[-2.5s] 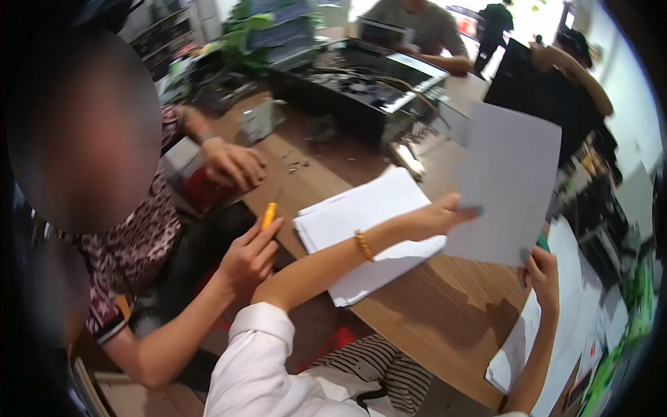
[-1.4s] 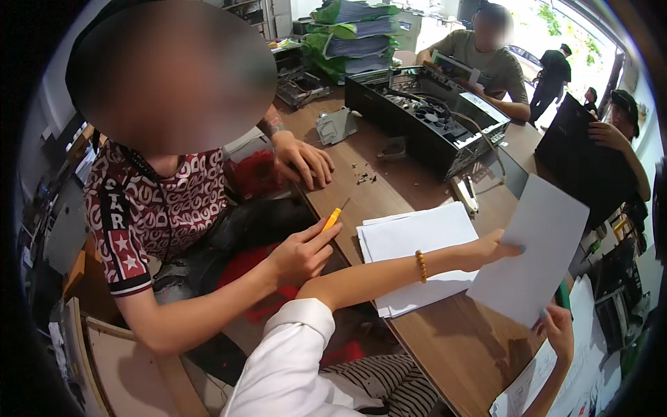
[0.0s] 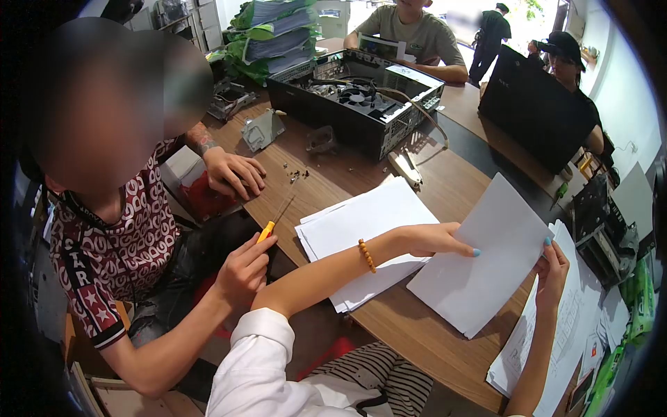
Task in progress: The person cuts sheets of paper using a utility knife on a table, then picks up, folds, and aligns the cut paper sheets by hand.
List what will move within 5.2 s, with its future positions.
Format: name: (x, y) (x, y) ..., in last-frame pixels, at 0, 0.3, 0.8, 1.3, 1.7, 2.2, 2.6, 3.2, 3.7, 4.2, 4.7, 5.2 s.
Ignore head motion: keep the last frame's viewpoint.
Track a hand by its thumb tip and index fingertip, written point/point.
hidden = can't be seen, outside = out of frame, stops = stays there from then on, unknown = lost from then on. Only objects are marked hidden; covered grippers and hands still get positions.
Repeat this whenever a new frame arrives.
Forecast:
folded white paper sheet: (482, 259) (477, 263) (471, 233) stops
green utility knife: (538, 246) (538, 246) (538, 246) (552, 316) (517, 332) (513, 320) (512, 310) (517, 300) (515, 291) (513, 280) (510, 279) (513, 284)
left hand: (476, 256)/(479, 246) (476, 255)/(475, 250) (466, 222)/(457, 223) (475, 207)/(473, 166) (488, 251)/(485, 214) unknown
right hand: (548, 241)/(539, 236) (549, 241)/(538, 241) (532, 248)/(544, 230) (541, 327)/(551, 306) (505, 348)/(518, 327) (498, 338)/(514, 319) (499, 332)/(513, 313) (511, 322)/(519, 299) (514, 311)/(520, 287) (517, 300)/(521, 278) (522, 298)/(523, 275) (525, 300)/(526, 278)

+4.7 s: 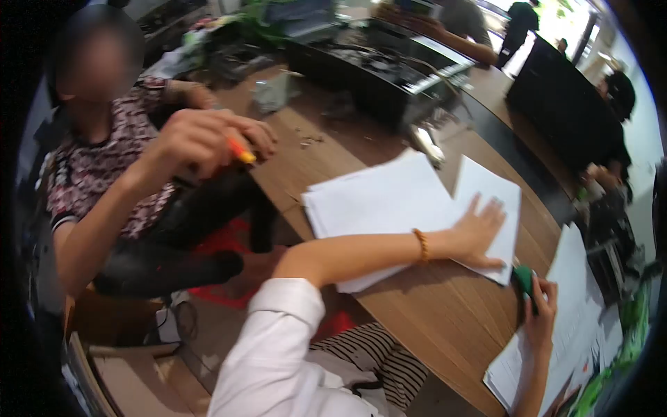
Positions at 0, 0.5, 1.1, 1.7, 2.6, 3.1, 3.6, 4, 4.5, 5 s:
right hand: (531, 300)/(535, 276) (532, 302)/(537, 279) (532, 303)/(536, 279) (530, 305)/(536, 282) (531, 306)/(537, 283) (529, 302)/(542, 281) (531, 299)/(543, 281) (533, 296)/(543, 283) (528, 299)/(541, 281) (530, 306)/(543, 290)

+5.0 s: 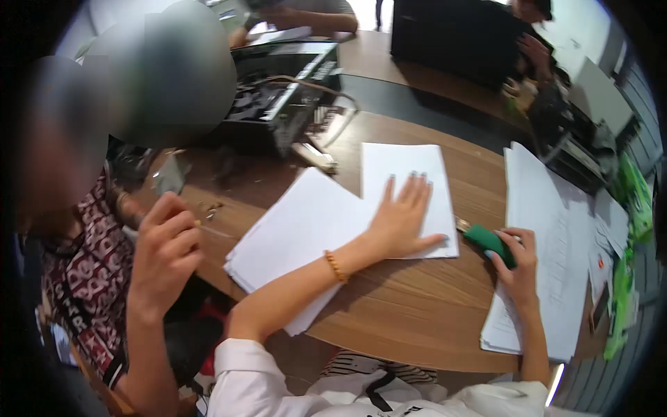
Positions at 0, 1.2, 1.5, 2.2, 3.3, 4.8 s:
right hand: (493, 256)/(499, 235) (493, 255)/(499, 236) (498, 256)/(502, 237) (496, 261)/(502, 243) (482, 260)/(495, 251) (486, 258)/(496, 245)

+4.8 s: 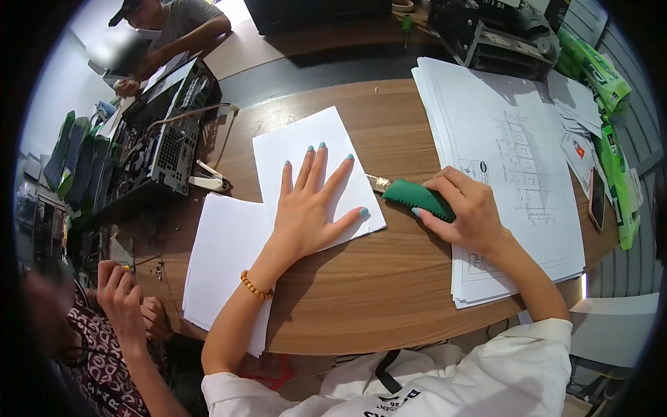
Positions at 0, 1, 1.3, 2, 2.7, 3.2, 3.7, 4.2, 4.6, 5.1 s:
green utility knife: (416, 197) (412, 183) (418, 180) (408, 176) (400, 168) (405, 166) (395, 166) (391, 159) (391, 153) (392, 161)
right hand: (424, 210)/(430, 189) (422, 198)/(430, 180) (425, 198)/(437, 180) (420, 188)/(426, 172) (407, 181)/(421, 166) (409, 179)/(421, 162) (409, 180)/(416, 162) (408, 172)/(413, 153) (409, 166)/(410, 147) (407, 176)/(414, 157)

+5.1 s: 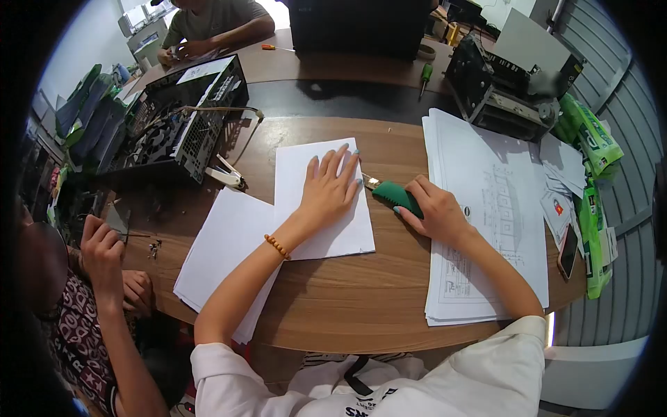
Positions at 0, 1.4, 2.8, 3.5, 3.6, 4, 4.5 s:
folded white paper sheet: (323, 198) (323, 198) (320, 196) (234, 257) (216, 276) (215, 283) (211, 289)
green utility knife: (394, 195) (377, 178) (403, 156) stops
left hand: (356, 185)/(350, 156) (354, 182)/(343, 151) (323, 158)/(315, 135) (199, 273)/(204, 258) (183, 281)/(185, 267) (178, 273)/(174, 259) (196, 276)/(188, 261)
right hand: (402, 209)/(411, 195) (383, 193)/(396, 183) (345, 180)/(348, 187) (272, 247)/(274, 251) (251, 273)/(256, 281) (255, 313)/(260, 315) (266, 301)/(263, 306)

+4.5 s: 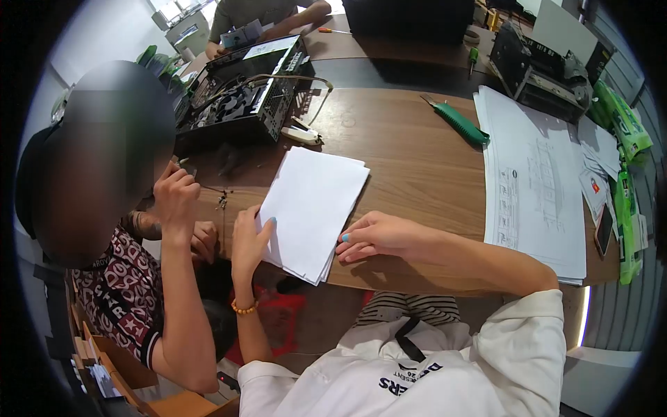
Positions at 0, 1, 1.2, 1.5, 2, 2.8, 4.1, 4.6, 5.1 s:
large sheet with a building drawing: (533, 182) (548, 219) (557, 220) (453, 240) (391, 207) (386, 129) (382, 131) stops
left hand: (269, 221)/(260, 208) (439, 228)/(439, 195) (470, 209)/(481, 217) (388, 115)/(438, 127) (287, 152)/(345, 162) (316, 113)/(323, 102) (306, 115)/(312, 119) (300, 115)/(307, 127) (300, 113)/(305, 126)
right hand: (342, 236)/(336, 245) (536, 312)/(540, 294) (565, 300)/(570, 282) (441, 354)/(426, 344) (370, 201)/(365, 192) (357, 91)/(364, 67) (398, 79)/(400, 76) stops

